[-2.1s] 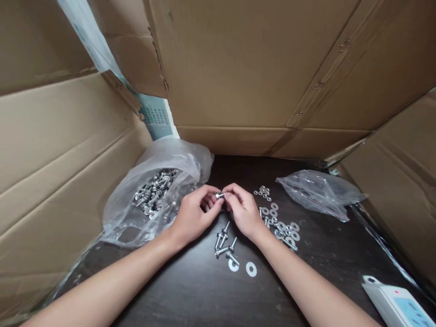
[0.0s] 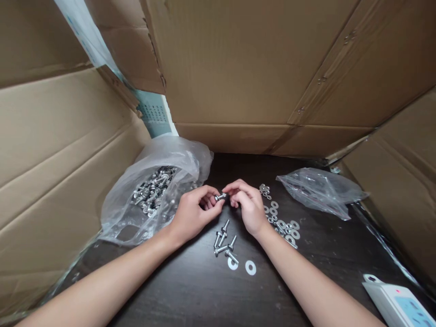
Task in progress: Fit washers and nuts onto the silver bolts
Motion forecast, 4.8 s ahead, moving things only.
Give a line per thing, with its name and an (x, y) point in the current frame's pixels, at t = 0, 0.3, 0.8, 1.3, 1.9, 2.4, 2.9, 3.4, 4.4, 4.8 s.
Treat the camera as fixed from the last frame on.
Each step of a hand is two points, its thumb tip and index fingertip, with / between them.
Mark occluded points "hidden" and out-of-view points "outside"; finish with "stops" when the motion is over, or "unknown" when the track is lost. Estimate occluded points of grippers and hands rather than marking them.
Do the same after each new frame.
right hand: (233, 195)/(224, 193) (228, 197)/(224, 199) (228, 197)/(227, 203) (227, 197)/(226, 203) (228, 197)/(226, 201) (227, 198)/(225, 198) (224, 198)/(223, 199) (221, 191)/(227, 207) stops

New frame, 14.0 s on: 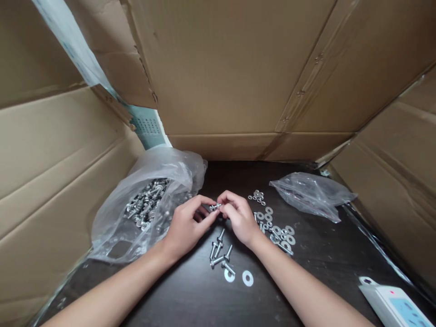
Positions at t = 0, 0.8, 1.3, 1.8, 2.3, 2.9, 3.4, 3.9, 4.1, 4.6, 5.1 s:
right hand: (221, 206)/(220, 209) (220, 206)/(221, 211) (219, 206)/(221, 209) (220, 206)/(218, 204) (220, 195)/(223, 209) (222, 196)/(222, 210) (221, 197)/(222, 211) (222, 205)/(221, 210) (220, 205)/(220, 208) stops

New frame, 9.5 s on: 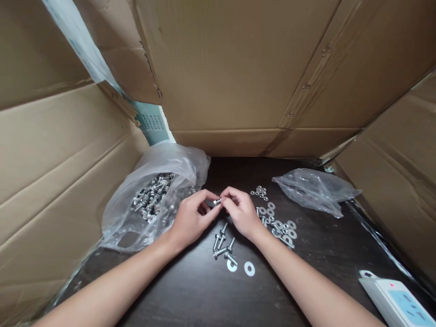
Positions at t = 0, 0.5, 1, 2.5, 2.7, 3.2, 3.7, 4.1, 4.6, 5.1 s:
right hand: (221, 199)/(222, 205) (222, 199)/(223, 205) (222, 197)/(222, 204) (222, 199)/(221, 200) (222, 200)/(220, 199) (222, 197)/(221, 202) (236, 197)/(232, 206) (228, 196)/(224, 201) (227, 197)/(221, 199) (224, 199)/(219, 199)

